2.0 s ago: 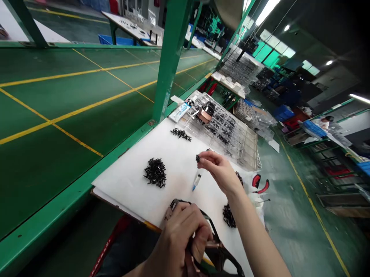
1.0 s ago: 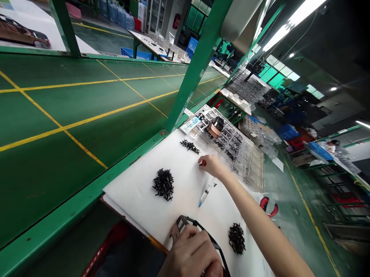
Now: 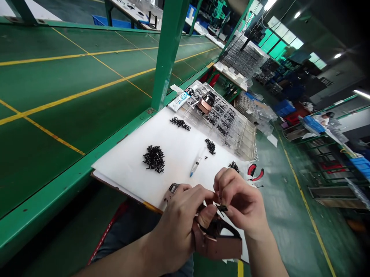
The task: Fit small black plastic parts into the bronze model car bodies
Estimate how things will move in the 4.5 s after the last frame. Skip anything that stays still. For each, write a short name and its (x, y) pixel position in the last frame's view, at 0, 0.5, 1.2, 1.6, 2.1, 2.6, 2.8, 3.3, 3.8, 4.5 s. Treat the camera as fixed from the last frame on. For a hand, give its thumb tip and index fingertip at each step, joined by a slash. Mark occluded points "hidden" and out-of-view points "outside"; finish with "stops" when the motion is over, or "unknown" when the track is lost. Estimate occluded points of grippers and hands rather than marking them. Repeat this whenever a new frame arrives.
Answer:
bronze model car body: (203, 223) (215, 234) (222, 236) (219, 234) (217, 234) (217, 234) (219, 234) (233, 241) (234, 238) (226, 221)
small black plastic part: (221, 208) (232, 218) outside outside outside hidden hidden hidden hidden hidden
left hand: (213, 203)/(216, 216) (226, 220)/(222, 237) (247, 236)/(250, 246) (248, 241)/(253, 247) (249, 252)/(252, 253) (254, 257)/(257, 256) (250, 250)/(255, 252) (218, 209)/(216, 189) (212, 213)/(221, 206) (182, 189)/(173, 165)
right hand: (222, 205)/(222, 206) (235, 222)/(232, 216) outside outside outside outside outside/(252, 276) (249, 271)/(241, 225) (250, 269)/(235, 229) (250, 232)/(239, 214)

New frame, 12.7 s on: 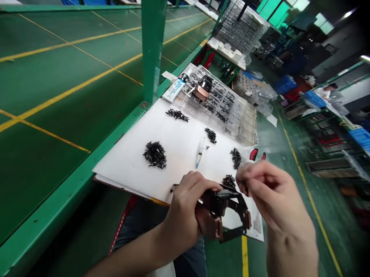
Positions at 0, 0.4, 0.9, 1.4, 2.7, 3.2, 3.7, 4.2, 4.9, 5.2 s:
bronze model car body: (215, 209) (224, 206) (223, 208) (226, 209) (226, 215) (222, 223) (211, 212) (204, 210) (217, 217) (219, 219)
small black plastic part: (244, 183) (251, 223) (257, 229) (255, 224) (260, 234) hidden hidden hidden hidden hidden
small black plastic part: hidden hidden hidden hidden hidden hidden (223, 188) (212, 189) (261, 218) (249, 216)
left hand: (229, 208)/(222, 197) (232, 200)/(241, 196) (229, 203)/(242, 198) (235, 205)/(244, 199) (232, 211)/(245, 205) (213, 207)/(226, 203) (204, 194)/(212, 193) (199, 186)/(203, 188) (210, 200)/(215, 198) (211, 202)/(217, 201)
right hand: (237, 181)/(241, 180) (244, 227)/(254, 233) (256, 228)/(260, 236) (251, 224)/(260, 231) (260, 232)/(270, 240) (272, 208)/(267, 206) (228, 182)/(223, 184) (214, 188)/(210, 190) (256, 214)/(258, 215) (249, 221)/(250, 221)

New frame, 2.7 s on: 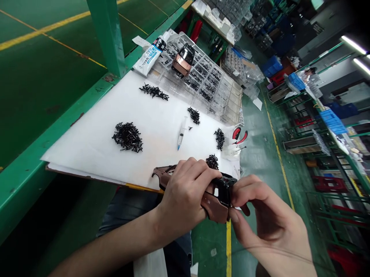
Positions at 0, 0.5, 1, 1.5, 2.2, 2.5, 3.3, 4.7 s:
bronze model car body: (199, 192) (191, 201) (179, 191) (171, 190) (186, 196) (189, 197) (189, 199) (183, 197)
small black plastic part: hidden hidden (205, 168) (193, 170) (233, 191) (220, 191) (220, 193) (212, 194)
left hand: (206, 188)/(219, 181) (184, 186)/(197, 180) (173, 173)/(182, 171) (166, 164)/(171, 167) (179, 179)/(185, 176) (181, 181)/(187, 180) (186, 183)/(190, 182) (179, 182)/(184, 177)
right hand: (231, 206)/(239, 212) (246, 181)/(240, 180) (209, 162)/(205, 165) (195, 169)/(191, 171) (229, 188)/(229, 189) (220, 196)/(219, 196) (221, 198)/(220, 202) (209, 199)/(215, 201)

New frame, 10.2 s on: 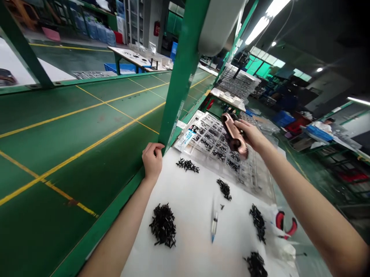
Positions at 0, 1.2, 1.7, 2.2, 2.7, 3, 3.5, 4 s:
small black plastic part: (222, 206) (222, 206) (238, 211) (252, 275) outside outside outside outside
left hand: (161, 143)/(162, 148) (227, 212)/(222, 204) (252, 217)/(243, 216) outside/(255, 276) outside outside outside outside

